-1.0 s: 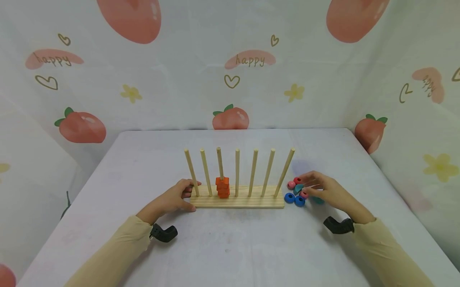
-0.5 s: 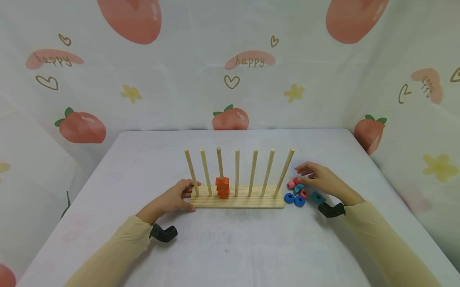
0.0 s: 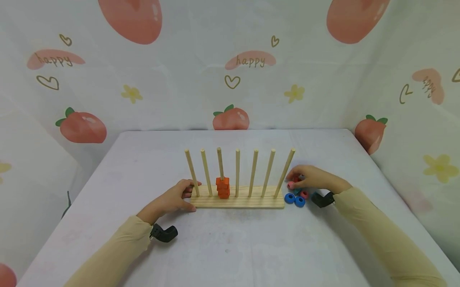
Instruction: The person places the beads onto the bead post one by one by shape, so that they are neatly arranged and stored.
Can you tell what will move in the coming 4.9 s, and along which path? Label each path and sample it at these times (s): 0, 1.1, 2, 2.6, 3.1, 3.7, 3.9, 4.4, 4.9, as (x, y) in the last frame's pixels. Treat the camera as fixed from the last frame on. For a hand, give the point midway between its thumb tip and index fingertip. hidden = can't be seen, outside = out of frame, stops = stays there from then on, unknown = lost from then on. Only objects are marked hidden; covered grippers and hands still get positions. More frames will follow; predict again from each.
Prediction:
pink round bead: (291, 185) (292, 141) (256, 136) (240, 139) (235, 144) stops
right hand: (287, 185) (289, 142) (250, 137) (235, 140) (230, 145) (232, 147) stops

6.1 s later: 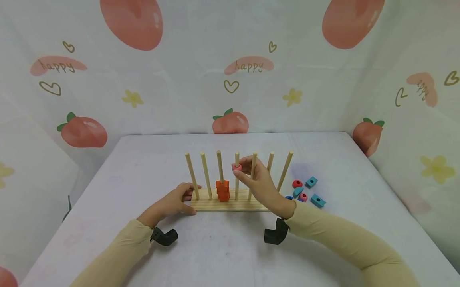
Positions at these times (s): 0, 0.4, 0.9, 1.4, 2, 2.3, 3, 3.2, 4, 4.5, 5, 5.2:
pink round bead: (236, 167) (237, 185) (237, 194) stops
pink round bead: (303, 197) (303, 197) (303, 197) (303, 197) (303, 197) (303, 197) (303, 197) (303, 197) (303, 197) (303, 196) (304, 194) (306, 182)
right hand: (234, 169) (233, 186) (234, 194) (234, 195) (235, 195) (237, 194) (266, 200) (285, 186) (301, 194) (300, 197) (301, 196) (303, 184)

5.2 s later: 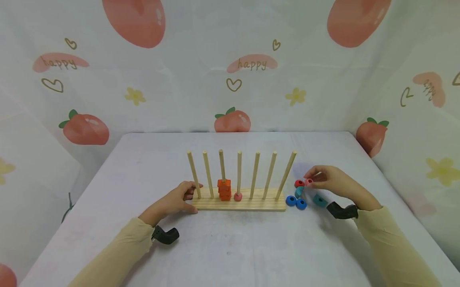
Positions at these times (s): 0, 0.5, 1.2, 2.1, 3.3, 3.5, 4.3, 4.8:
pink round bead: (309, 183) (312, 134) (281, 128) (245, 145) (239, 147) (240, 147) (239, 152) (239, 156)
right hand: (306, 184) (310, 135) (280, 126) (240, 145) (234, 147) (234, 147) (233, 152) (234, 156)

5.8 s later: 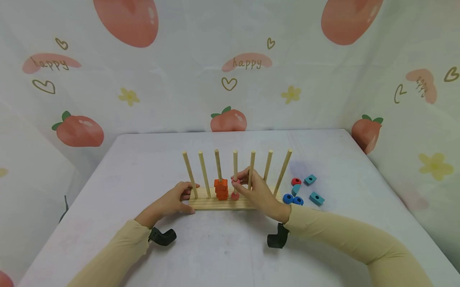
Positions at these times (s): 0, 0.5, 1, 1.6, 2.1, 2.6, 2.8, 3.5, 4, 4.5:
pink round bead: (236, 183) (236, 189) stops
right hand: (232, 182) (233, 188) (234, 192) (234, 190) (250, 198) (277, 188) (300, 169) (301, 163) (296, 176) (295, 181)

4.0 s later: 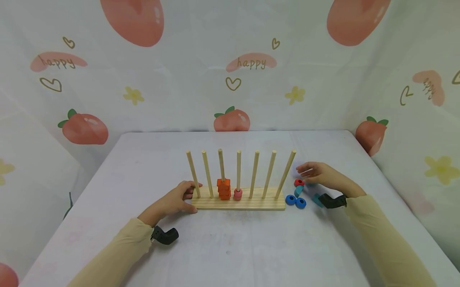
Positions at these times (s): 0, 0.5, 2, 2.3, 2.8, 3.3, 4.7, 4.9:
red round bead: (299, 183) (299, 183) (301, 132) (285, 137) (262, 146) (258, 149) (252, 186) (252, 191)
right hand: (299, 177) (298, 182) (298, 133) (280, 138) (258, 146) (253, 149) (247, 187) (248, 193)

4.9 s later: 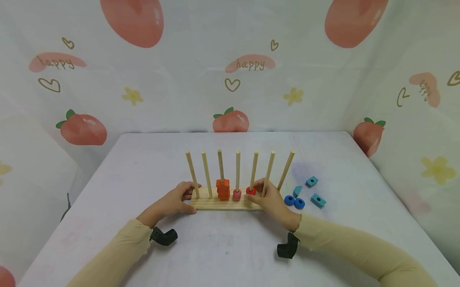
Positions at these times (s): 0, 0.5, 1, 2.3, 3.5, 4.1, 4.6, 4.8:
blue round bead: (300, 203) (300, 203) (300, 203) (300, 203) (299, 203) (304, 192) (304, 151) (302, 143)
right hand: (247, 193) (247, 194) (249, 195) (261, 201) (296, 205) (300, 194) (300, 152) (298, 144)

